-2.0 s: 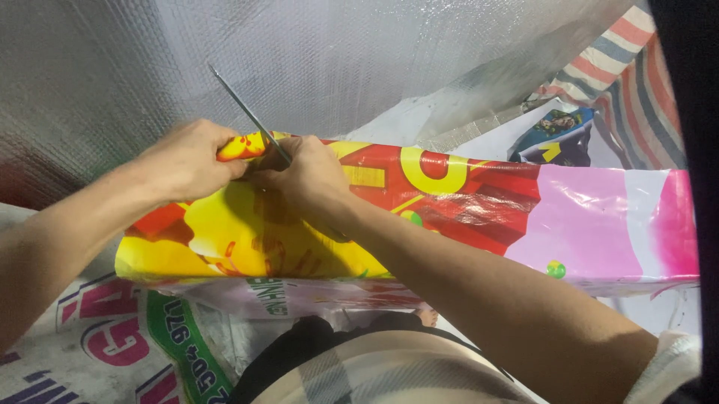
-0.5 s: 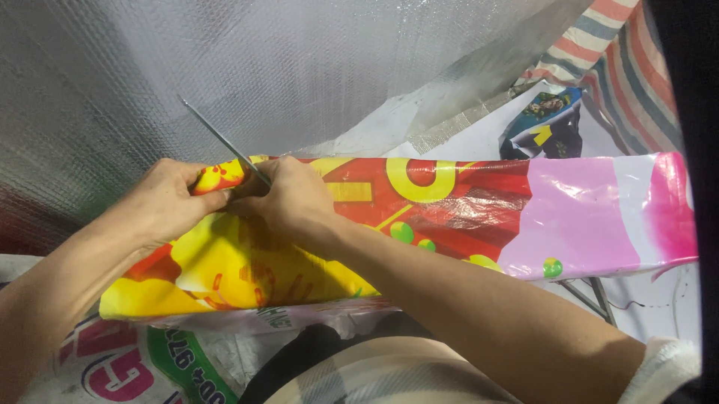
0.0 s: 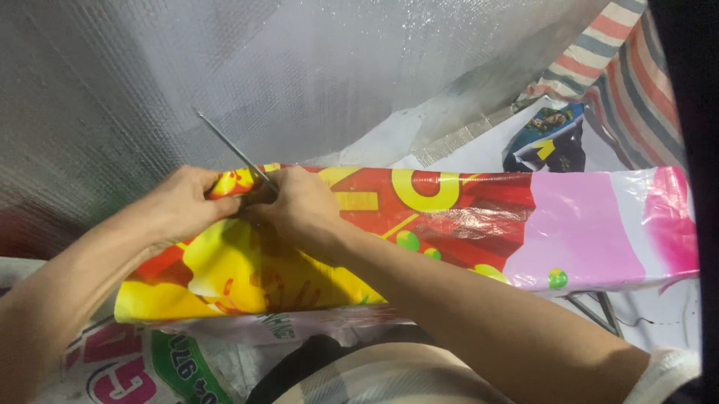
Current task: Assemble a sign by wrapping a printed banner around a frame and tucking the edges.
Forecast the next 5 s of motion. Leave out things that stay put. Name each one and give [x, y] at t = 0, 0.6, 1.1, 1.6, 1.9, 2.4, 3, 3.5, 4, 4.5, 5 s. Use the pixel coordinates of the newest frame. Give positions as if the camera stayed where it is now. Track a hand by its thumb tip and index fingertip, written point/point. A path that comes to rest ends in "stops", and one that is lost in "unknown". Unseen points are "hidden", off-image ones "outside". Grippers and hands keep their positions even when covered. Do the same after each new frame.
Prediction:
long screwdriver: [267, 182] [264, 182] [267, 180] [268, 177] [267, 176] [268, 175] [269, 176] [272, 180] [272, 180] [301, 195] [317, 202]
colorful printed banner on frame: [393, 238] [389, 235] [391, 233] [390, 234] [391, 235] [386, 225] [378, 214] [392, 233] [393, 235] [399, 243] [405, 253]
left hand: [240, 206]/[235, 210] [229, 187]/[227, 189] [227, 190]/[227, 194] [226, 186]/[209, 179] [229, 187]/[213, 152] [217, 205]/[215, 197] [229, 215]/[222, 211] [206, 188]/[201, 164] [239, 227]/[244, 202] [233, 225]/[230, 212] [232, 222]/[229, 210]
right hand: [250, 215]/[251, 204] [243, 207]/[243, 198] [243, 203]/[253, 200] [251, 199]/[256, 192] [251, 201]/[254, 192] [252, 196]/[248, 183] [257, 193]/[250, 180] [250, 204]/[247, 195] [257, 207]/[256, 202] [293, 205]/[298, 189] [313, 214]/[325, 200]

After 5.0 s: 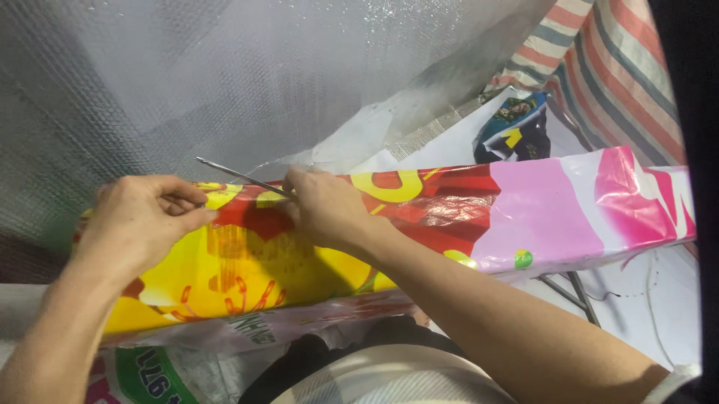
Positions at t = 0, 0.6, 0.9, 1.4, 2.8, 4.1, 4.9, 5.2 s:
left hand: [197, 218]/[194, 207] [198, 211]/[202, 203] [203, 217]/[206, 199] [206, 213]/[203, 203] [203, 210]/[203, 203] [204, 215]/[200, 204] [206, 193]/[189, 211] [209, 199]/[188, 203]

